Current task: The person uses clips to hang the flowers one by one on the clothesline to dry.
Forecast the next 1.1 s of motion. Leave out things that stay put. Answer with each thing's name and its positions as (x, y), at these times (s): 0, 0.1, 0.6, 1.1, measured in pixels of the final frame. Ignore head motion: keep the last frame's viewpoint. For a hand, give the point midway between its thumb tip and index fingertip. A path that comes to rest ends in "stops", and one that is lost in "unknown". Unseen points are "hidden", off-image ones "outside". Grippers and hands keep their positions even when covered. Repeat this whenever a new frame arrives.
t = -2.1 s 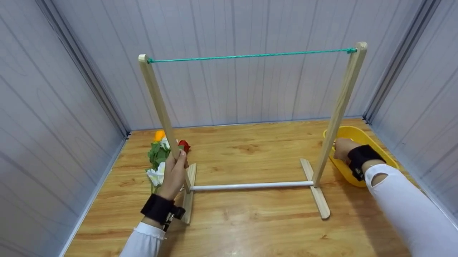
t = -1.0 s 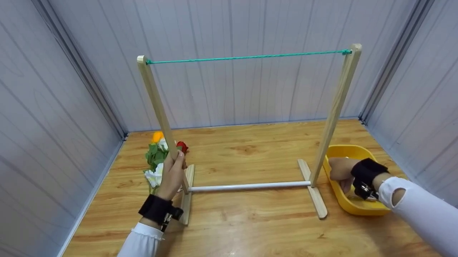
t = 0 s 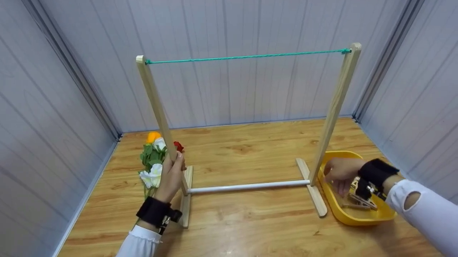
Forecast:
right hand: (322, 175) (326, 164) (336, 177) (334, 184)

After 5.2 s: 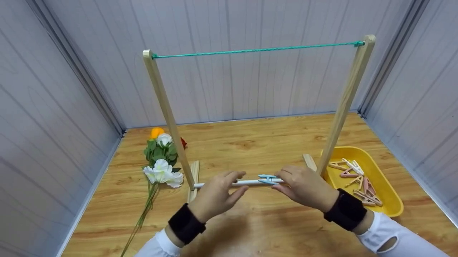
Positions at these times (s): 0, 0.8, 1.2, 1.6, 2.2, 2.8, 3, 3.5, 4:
light blue clip: (270, 179) (276, 178) (276, 182) (276, 183) (279, 184) (279, 183) (280, 181) (279, 179) (277, 172)
white iris flower with bare stem: (162, 175) (162, 175) (162, 174) (162, 175) (163, 162) (166, 158) (166, 152) (170, 164) (172, 175)
left hand: (245, 180) (166, 162) (152, 191) (150, 192) (162, 182) (166, 174) (168, 173) (169, 166) (163, 161)
right hand: (272, 182) (279, 182) (278, 185) (280, 187) (281, 188) (281, 186) (281, 185) (281, 184) (281, 176)

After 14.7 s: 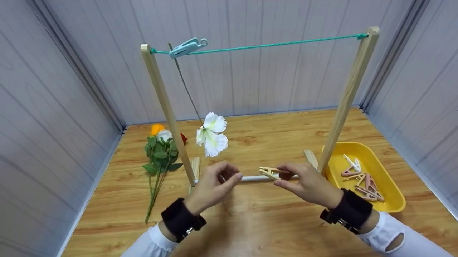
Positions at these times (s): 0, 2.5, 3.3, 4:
beige clothespin: (270, 173) (281, 183) (281, 184) hidden
left hand: (239, 175) (164, 173) (169, 158) unknown
right hand: (271, 176) (284, 189) (283, 189) unknown

